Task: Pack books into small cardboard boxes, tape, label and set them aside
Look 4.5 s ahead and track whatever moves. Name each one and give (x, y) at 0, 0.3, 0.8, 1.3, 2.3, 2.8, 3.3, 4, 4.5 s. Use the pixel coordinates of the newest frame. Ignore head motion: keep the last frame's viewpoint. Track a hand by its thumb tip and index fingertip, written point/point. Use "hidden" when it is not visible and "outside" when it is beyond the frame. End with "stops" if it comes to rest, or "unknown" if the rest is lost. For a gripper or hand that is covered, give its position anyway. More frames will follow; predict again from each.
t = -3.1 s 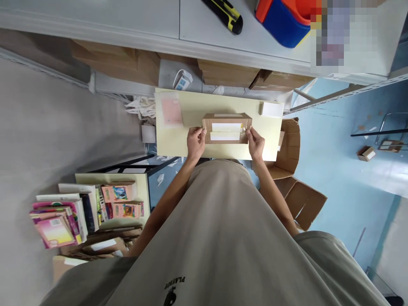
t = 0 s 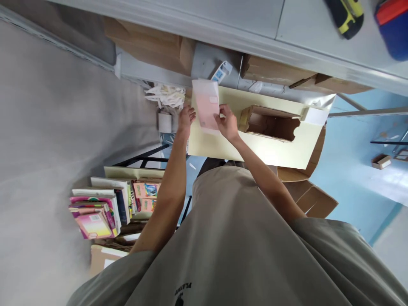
small cardboard box: (270, 123) (270, 123) (257, 123) (258, 122) (261, 121) (264, 126) (262, 131) (285, 143) (285, 143)
blue and orange tape dispenser: (394, 25) (394, 25) (394, 25) (394, 25) (394, 25) (394, 25) (394, 25) (394, 25) (395, 9)
pink book in translucent wrap: (207, 105) (256, 116) (288, 114) (272, 129) hidden hidden hidden hidden hidden
left hand: (187, 100)/(197, 107) (235, 118)/(234, 122) (261, 107)/(260, 103) (263, 127)/(263, 122) (249, 124)/(249, 106) (245, 128)/(247, 120) (241, 131)/(245, 125) (285, 108)/(292, 100) (363, 85)/(377, 71)
right hand: (210, 112)/(214, 110) (262, 129)/(257, 124) (282, 131)/(284, 120) unknown

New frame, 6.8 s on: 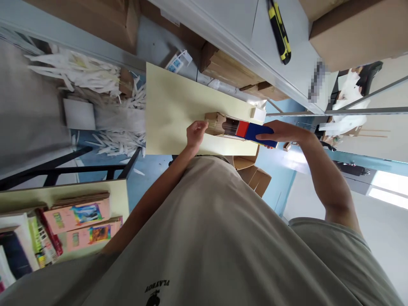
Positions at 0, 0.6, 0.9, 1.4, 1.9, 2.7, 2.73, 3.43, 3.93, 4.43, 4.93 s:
small cardboard box: (223, 126) (223, 126) (223, 126) (223, 125) (228, 126) (230, 130) (230, 130) (231, 129) (230, 129) (228, 129) (259, 134)
blue and orange tape dispenser: (255, 133) (244, 130) (242, 130) (243, 131) (244, 132) (248, 131) (248, 131) (266, 136) (264, 138) (253, 137) (267, 129)
left hand: (208, 119)/(205, 124) (210, 120)/(208, 124) (211, 122)/(210, 125) (217, 130)/(212, 118) (230, 137)/(228, 121) (219, 133)/(220, 122) (220, 132)/(220, 121) (219, 121)/(217, 123) (219, 122)/(217, 123) (217, 123)/(215, 123) (260, 123)/(254, 115)
right hand: (251, 140)/(262, 141) (240, 135)/(251, 139) (237, 136)/(250, 138) (236, 137)/(249, 139) (235, 138)/(249, 138) (243, 136)/(249, 134) (243, 136)/(248, 133) (264, 139)/(266, 140) (259, 141)/(263, 141) (250, 141)/(248, 140) (268, 133)/(267, 133)

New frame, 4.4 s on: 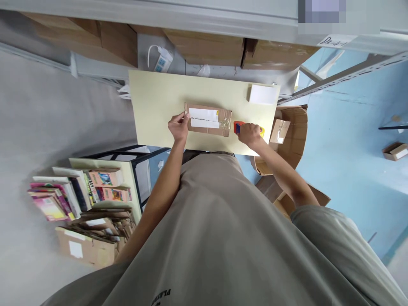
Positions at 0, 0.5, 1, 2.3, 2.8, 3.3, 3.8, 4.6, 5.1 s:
small cardboard box: (208, 119) (207, 121) (202, 130) (207, 120) (210, 109) stops
blue and orange tape dispenser: (247, 129) (251, 114) outside outside stops
white shipping label: (263, 94) (263, 94) (263, 94) (263, 94) (263, 94) (263, 94) (262, 95) (273, 93) (290, 91)
left hand: (187, 113)/(188, 113) (208, 102)/(209, 93) (237, 2)/outside (193, 114)/(193, 119) (189, 121)/(191, 118) (187, 119)/(190, 111) (248, 106)/(249, 98) (261, 95)/(262, 96) (268, 105)/(273, 94)
right hand: (240, 134)/(243, 133) (247, 120)/(256, 120) outside (224, 124)/(231, 118) (231, 125)/(232, 121) (244, 121)/(244, 120) (269, 102)/(270, 101) (268, 92)/(268, 92) (304, 88)/(294, 95)

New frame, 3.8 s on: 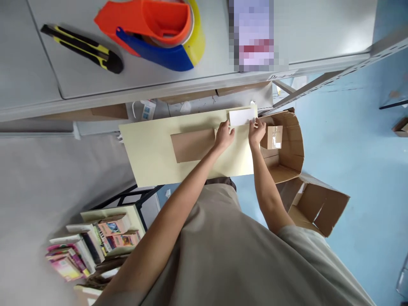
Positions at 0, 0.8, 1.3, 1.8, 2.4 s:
white shipping label: (242, 117) (252, 114) (268, 108) (269, 117) (243, 146)
left hand: (231, 129)/(231, 122) (240, 118)/(242, 118) (250, 123)/(253, 112) (250, 126)/(253, 113) (226, 158)/(227, 156)
right hand: (251, 120)/(252, 118) (245, 115)/(247, 113) (279, 103)/(272, 110) (280, 117)/(272, 123) (260, 138)/(256, 147)

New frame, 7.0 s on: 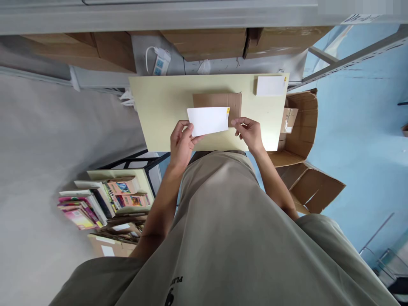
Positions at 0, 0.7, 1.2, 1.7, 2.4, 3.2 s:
white shipping label: (208, 121) (212, 120) (215, 112) stops
left hand: (191, 124)/(191, 129) (196, 120)/(194, 126) (204, 111)/(201, 116) (204, 111)/(203, 116) (204, 113)/(204, 116) (205, 114)/(205, 114)
right hand: (229, 119)/(231, 123) (226, 117)/(228, 124) (232, 113)/(230, 117) (233, 114)/(231, 116) (224, 116)/(223, 115) (211, 112)/(211, 108)

